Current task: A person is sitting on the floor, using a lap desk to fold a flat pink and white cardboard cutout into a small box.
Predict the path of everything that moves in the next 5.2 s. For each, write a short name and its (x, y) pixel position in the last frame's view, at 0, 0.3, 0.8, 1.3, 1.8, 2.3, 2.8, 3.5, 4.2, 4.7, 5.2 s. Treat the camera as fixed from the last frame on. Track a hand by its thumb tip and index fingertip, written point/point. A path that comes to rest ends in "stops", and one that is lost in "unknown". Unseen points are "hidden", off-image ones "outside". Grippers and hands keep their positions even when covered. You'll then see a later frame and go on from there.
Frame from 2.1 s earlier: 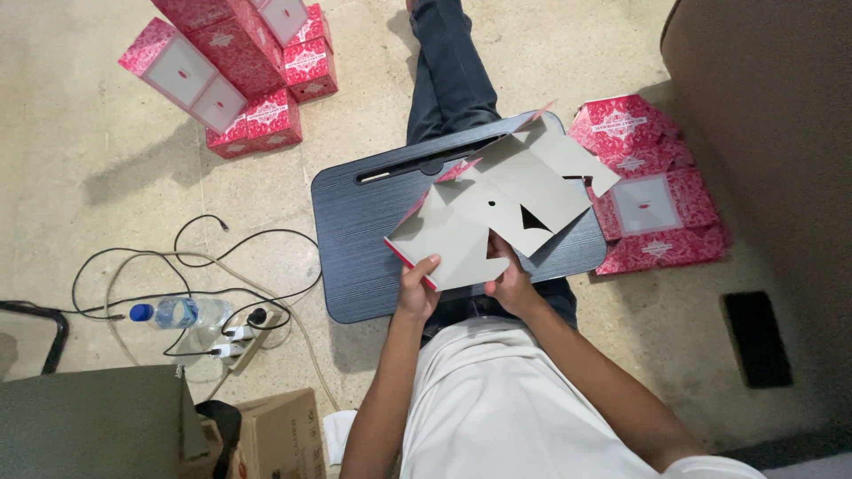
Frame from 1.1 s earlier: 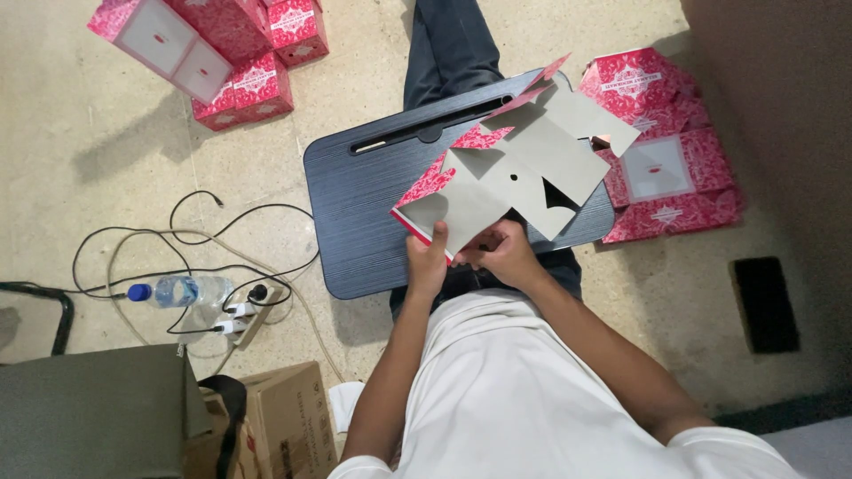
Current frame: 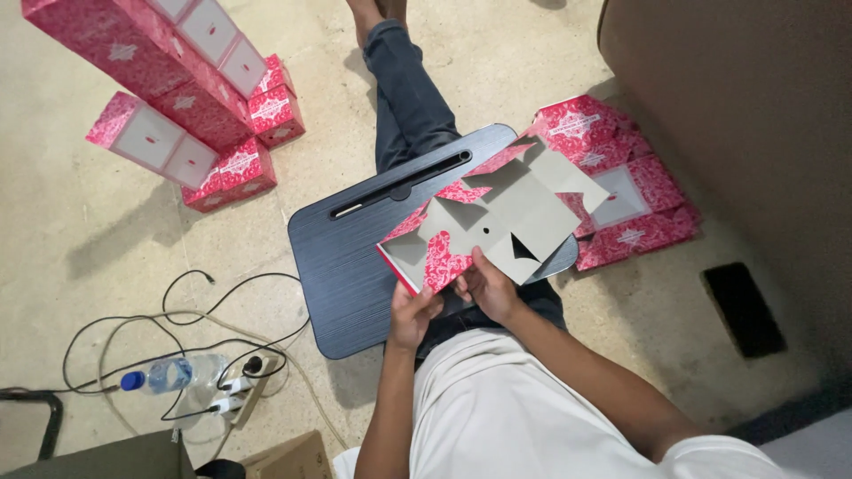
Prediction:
pink and white cardboard box cutout: (490, 217) (484, 224) (460, 238) (455, 242) (458, 241) (455, 245) (451, 241) (435, 226) (445, 234) (404, 237) (401, 241)
left hand: (433, 284)/(425, 270) (412, 304)/(421, 274) (423, 274)/(425, 285) (420, 276)/(430, 275) (441, 277)/(433, 264) (449, 282)/(442, 268) (410, 273)/(428, 281) (378, 280)/(400, 262) (457, 363)/(467, 337) (424, 285)/(432, 261) (429, 286)/(427, 261)
right hand: (477, 245)/(462, 275) (460, 250)/(461, 290) (434, 290)/(448, 304) (443, 286)/(453, 297) (442, 276)/(452, 290) (452, 268)/(444, 299) (459, 248)/(453, 275) (480, 255)/(458, 252) (458, 255)/(464, 236) (448, 215)/(460, 182) (439, 245)/(446, 205)

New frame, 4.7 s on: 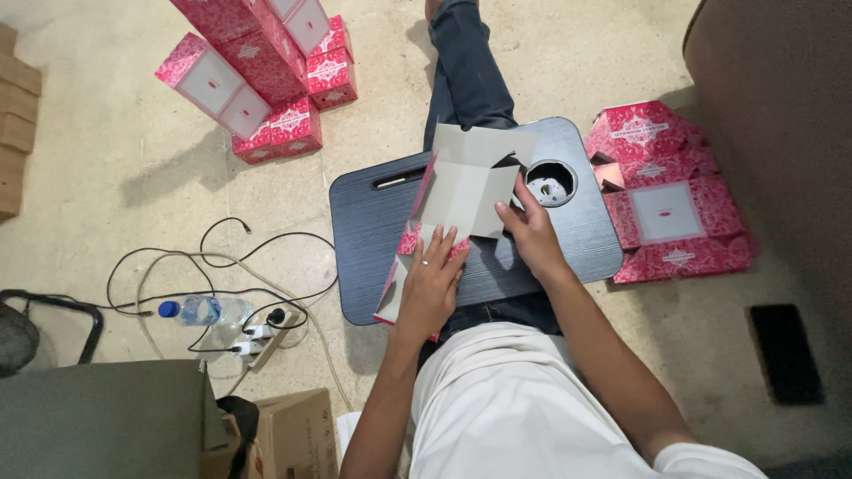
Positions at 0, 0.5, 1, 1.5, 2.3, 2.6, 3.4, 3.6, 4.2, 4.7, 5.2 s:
pink and white cardboard box cutout: (449, 220) (445, 223) (436, 224) (434, 228) (429, 198) (428, 192) (428, 192) (437, 190) (462, 192) (491, 216) (493, 224)
left hand: (460, 270)/(472, 248) (464, 273)/(466, 247) (456, 275)/(463, 247) (452, 325)/(421, 253) (453, 295)/(453, 295) (455, 286)/(444, 279) (468, 290)/(451, 267) (465, 288)/(454, 265) (438, 293)/(446, 270) (419, 293)/(425, 272) (417, 298)/(435, 288)
right hand: (498, 204)/(515, 173) (482, 233)/(496, 194) (456, 264)/(468, 207) (459, 267)/(474, 207) (456, 271)/(462, 216) (454, 279)/(452, 233) (455, 277)/(453, 247) (454, 272)/(456, 247) (450, 279)/(458, 251) (492, 317)/(489, 296) (488, 301)/(486, 278)

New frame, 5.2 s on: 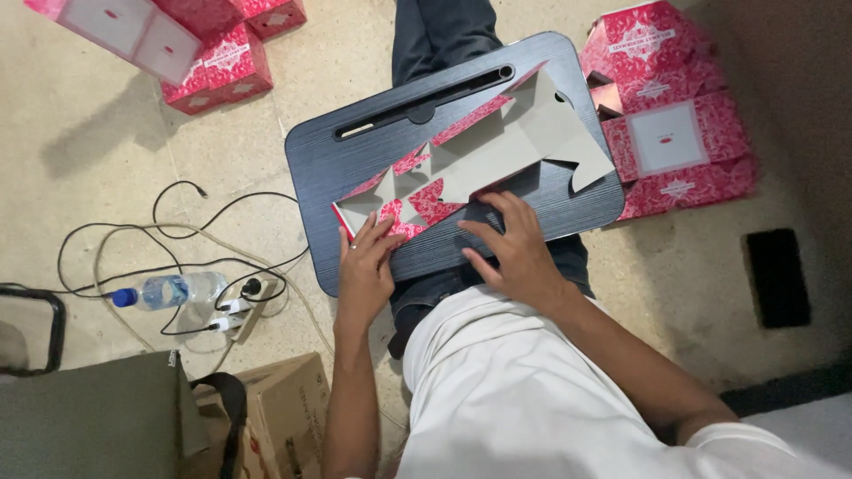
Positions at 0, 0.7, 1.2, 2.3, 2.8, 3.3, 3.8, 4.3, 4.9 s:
pink and white cardboard box cutout: (466, 162) (451, 175) (451, 182) (442, 181) (438, 194) (436, 194) (433, 193) stops
left hand: (388, 252)/(407, 239) (458, 251)/(465, 229) (458, 252)/(455, 223) (449, 247)/(451, 225) (434, 244)/(440, 235) (431, 242)/(436, 234) (432, 242)/(439, 235) (429, 239)/(431, 229) (428, 228)/(406, 203)
right hand: (465, 250)/(461, 225) (457, 272)/(446, 231) (452, 268)/(463, 218) (509, 224)/(542, 156) (539, 204)/(539, 188) (509, 202)/(527, 170) (539, 190)/(525, 168) (539, 181)/(549, 153) (518, 196)/(541, 182)

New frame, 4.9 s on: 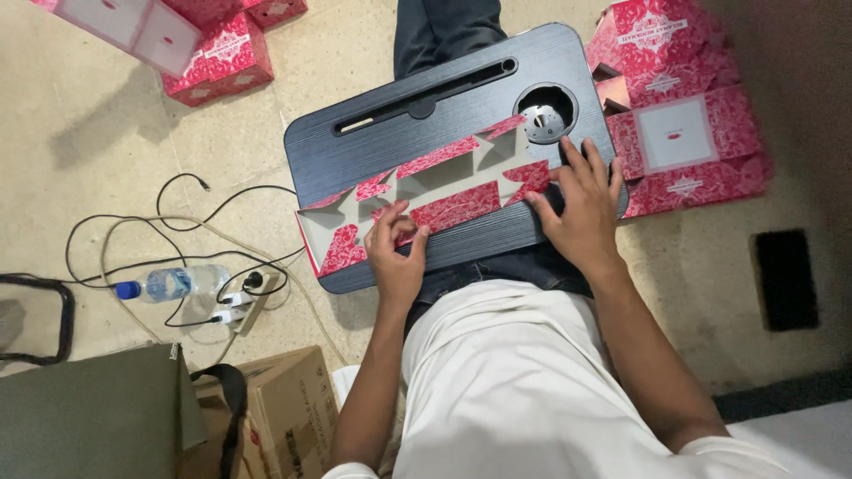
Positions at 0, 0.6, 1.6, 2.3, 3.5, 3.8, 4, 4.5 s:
pink and white cardboard box cutout: (429, 193) (452, 194) (516, 170) (475, 193) (416, 196) (419, 195) (418, 204) (415, 196)
left hand: (429, 228)/(407, 203) (438, 228)/(420, 218) (474, 240)/(471, 217) (476, 236)/(482, 254) (450, 224)/(444, 216) (472, 240)/(467, 225) (475, 237)/(468, 256) (472, 238)/(475, 244)
right hand: (524, 196)/(549, 181) (449, 244)/(468, 249) (485, 220)/(494, 242) (482, 240)/(485, 245) (491, 224)/(497, 247) (490, 220)/(501, 249) (514, 209)/(495, 254) (508, 194)/(503, 212)

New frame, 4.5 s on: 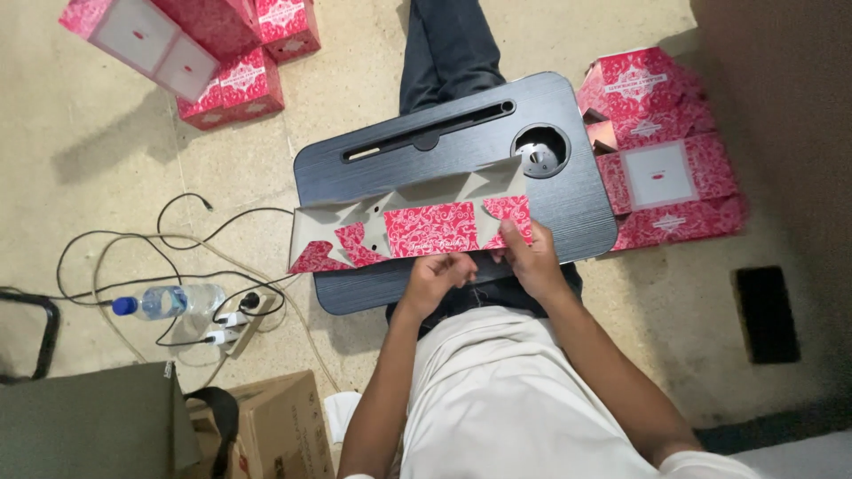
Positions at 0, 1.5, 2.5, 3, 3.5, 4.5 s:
pink and white cardboard box cutout: (415, 221) (438, 216) (438, 214) (441, 203) (453, 192) (469, 190)
left hand: (468, 263)/(472, 269) (452, 233)/(447, 248) (483, 243)/(467, 246) (466, 233)/(454, 229) (437, 223)/(392, 199) (462, 239)/(474, 216)
right hand: (504, 222)/(498, 239) (538, 224)/(546, 218) (532, 232)/(537, 211) (528, 218)/(531, 218) (534, 214)/(538, 216) (491, 252)/(492, 247)

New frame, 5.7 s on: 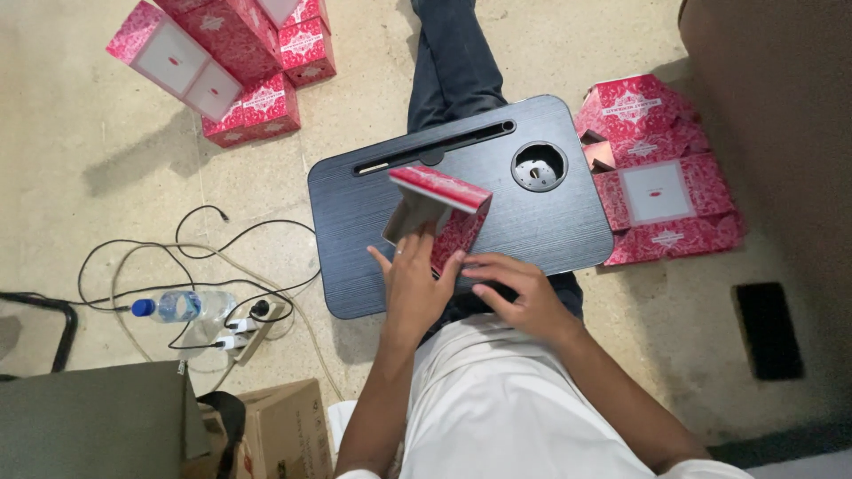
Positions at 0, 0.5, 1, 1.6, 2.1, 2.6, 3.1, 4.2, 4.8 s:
pink and white cardboard box cutout: (439, 217) (452, 213) (479, 202) (464, 206) (489, 209) (492, 211) (484, 215) (462, 223) (440, 229)
left hand: (460, 255)/(436, 224) (447, 260)/(448, 251) (462, 262)/(461, 262) (472, 274)/(467, 256) (453, 270)/(436, 227) (445, 263)/(428, 239) (454, 268)/(460, 243) (427, 258)/(430, 244) (412, 219)/(387, 183)
right hand: (472, 287)/(461, 274) (484, 245)/(481, 235) (494, 238)/(496, 230) (495, 253)/(474, 255) (506, 243)/(497, 245) (502, 240)/(494, 239) (487, 259)/(480, 260) (495, 233)/(537, 179) (487, 204)/(487, 177)

